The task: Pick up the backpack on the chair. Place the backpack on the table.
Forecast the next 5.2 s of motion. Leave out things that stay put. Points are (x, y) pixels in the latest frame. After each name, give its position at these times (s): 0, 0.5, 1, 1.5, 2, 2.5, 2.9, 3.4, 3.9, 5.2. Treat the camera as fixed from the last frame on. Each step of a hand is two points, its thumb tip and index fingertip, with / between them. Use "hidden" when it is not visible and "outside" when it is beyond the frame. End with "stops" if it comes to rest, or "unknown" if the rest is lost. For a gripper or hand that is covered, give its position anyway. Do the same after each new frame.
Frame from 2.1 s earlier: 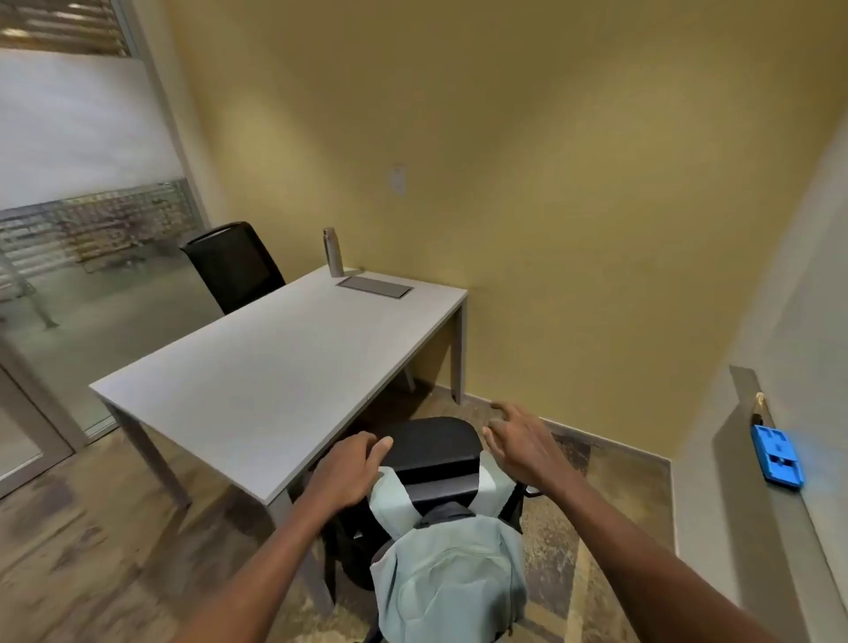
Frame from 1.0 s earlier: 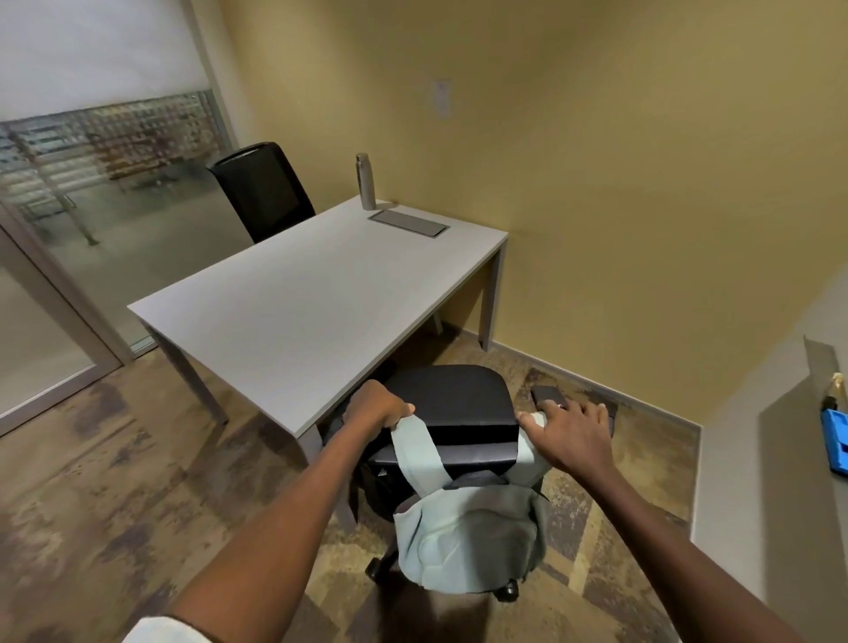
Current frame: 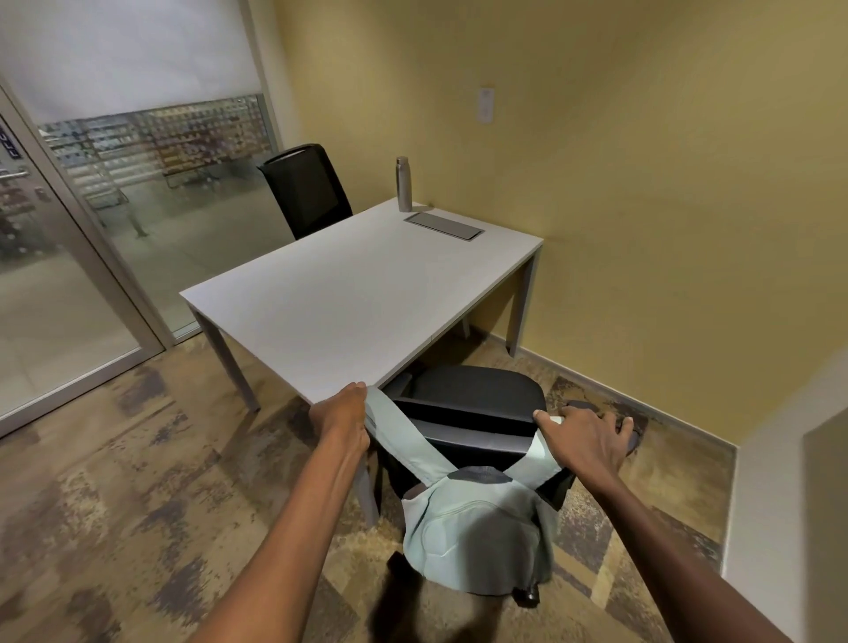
light green and black backpack: (478, 530) (501, 542) (526, 555) (516, 550) (557, 561) (613, 596) (635, 608) outside (813, 594) (729, 314)
left hand: (365, 384)/(362, 386) (409, 433)/(413, 434) (452, 448)/(453, 451) (458, 447)/(461, 449) (493, 446)/(494, 443) (507, 493)/(507, 459) (560, 512)/(572, 485) (645, 521)/(664, 511) (764, 440)/(784, 429) (682, 223)/(692, 215)
right hand: (540, 410)/(558, 424) (543, 410)/(564, 421) (593, 429)/(597, 435) (560, 447)/(580, 464) (628, 440)/(620, 450) (691, 473)/(685, 487) (730, 499)/(720, 514) outside outside (809, 212)/(817, 216)

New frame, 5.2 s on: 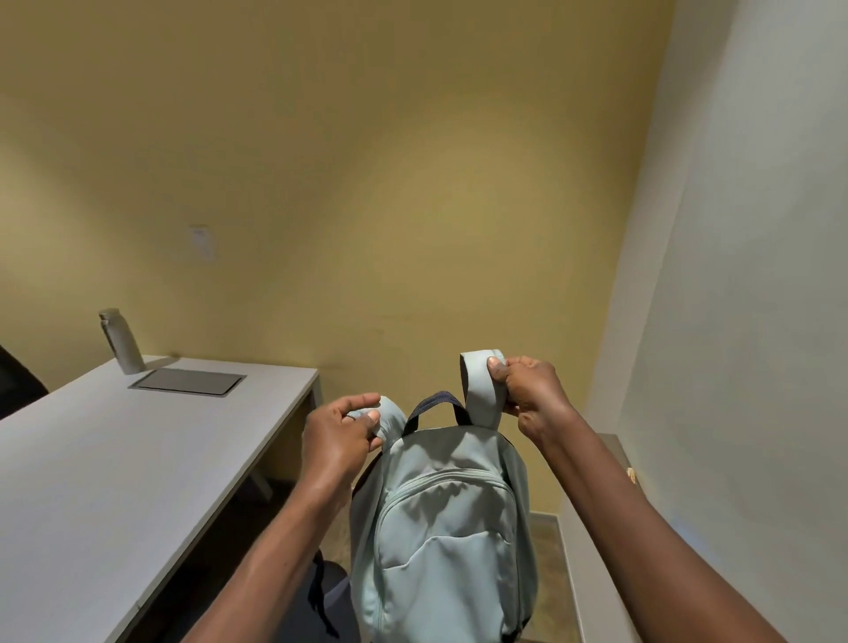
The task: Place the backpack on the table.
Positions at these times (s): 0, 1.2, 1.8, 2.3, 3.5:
light green and black backpack: (444, 544) (417, 365) (350, 336) (314, 315) (248, 308)
left hand: (369, 410)/(378, 397) (348, 314)/(352, 304) (283, 290)/(277, 292) (248, 261)/(237, 265) (206, 248)/(195, 245)
right hand: (489, 364)/(495, 369) (407, 281)/(408, 286) (346, 265)/(351, 266) (308, 247)/(312, 246) (255, 292)/(258, 294)

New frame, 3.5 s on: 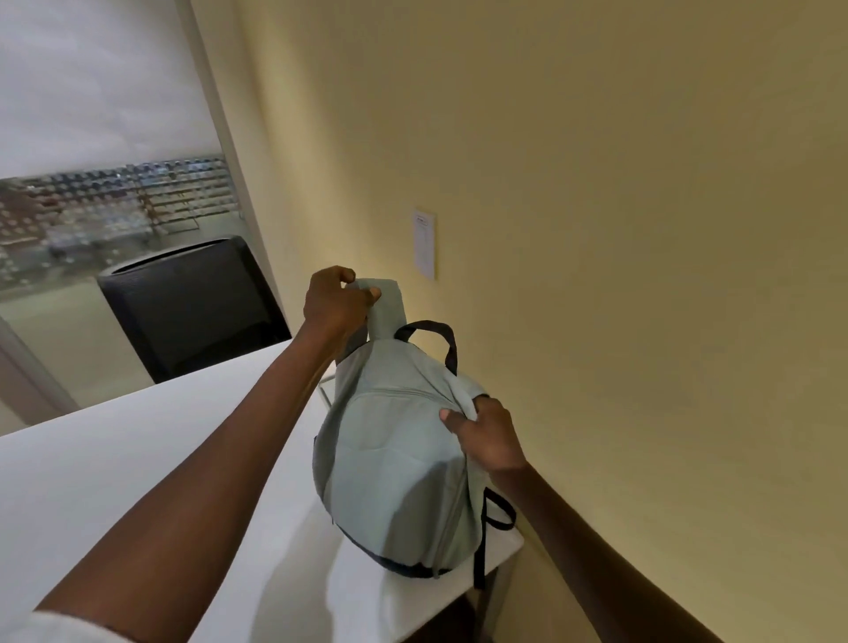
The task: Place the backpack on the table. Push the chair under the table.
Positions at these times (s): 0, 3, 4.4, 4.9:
light green and black backpack: (400, 457) (446, 431) (423, 427) (419, 427)
left hand: (379, 289)/(359, 279) (397, 457)/(374, 420) (411, 497)/(363, 451) (392, 473)/(362, 437)
right hand: (443, 409)/(454, 404) (420, 539)/(445, 491) (488, 386)/(480, 400) (453, 385)/(464, 366)

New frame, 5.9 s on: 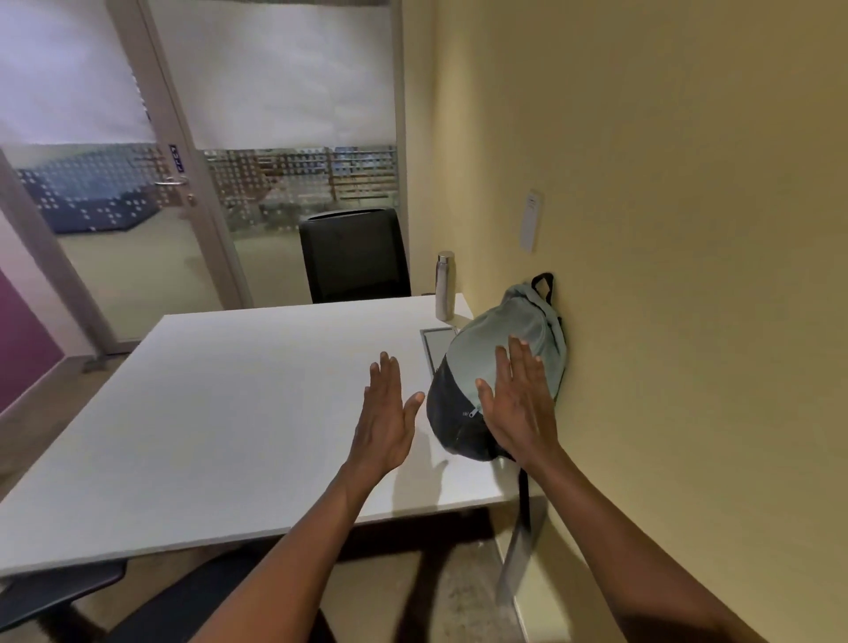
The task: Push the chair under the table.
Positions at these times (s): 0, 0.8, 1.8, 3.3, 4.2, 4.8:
left hand: (419, 394)/(392, 357) (288, 495)/(267, 431) (105, 558)/(101, 476) outside outside outside
right hand: (482, 382)/(504, 347) (411, 483)/(448, 436) (282, 550)/(339, 495) outside outside outside

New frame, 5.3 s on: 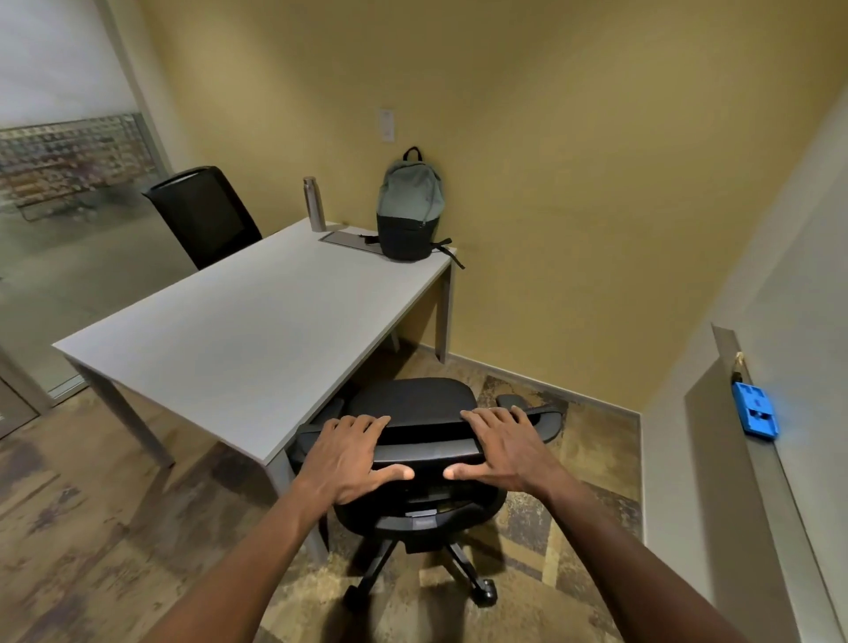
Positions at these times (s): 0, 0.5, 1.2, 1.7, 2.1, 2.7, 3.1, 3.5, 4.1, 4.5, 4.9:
black office chair: (421, 467) (426, 458) (429, 427) (423, 402) (421, 388) (413, 372) (405, 369) (404, 363) (397, 359) stops
left hand: (413, 469)/(387, 414) (428, 442)/(400, 403) (476, 386)/(434, 370) (483, 337)/(438, 336) (480, 309)/(435, 315) (477, 281)/(435, 291) (471, 272)/(430, 282) (464, 269)/(426, 284) (454, 266)/(420, 282) (448, 269)/(415, 283) (447, 266)/(412, 280)
right hand: (447, 467)/(465, 411) (462, 437)/(474, 399) (498, 380)/(487, 352) (496, 335)/(481, 314) (489, 308)/(472, 293) (482, 282)/(458, 269) (474, 272)/(450, 262) (467, 268)/(444, 259) (458, 265)/(436, 256) stops

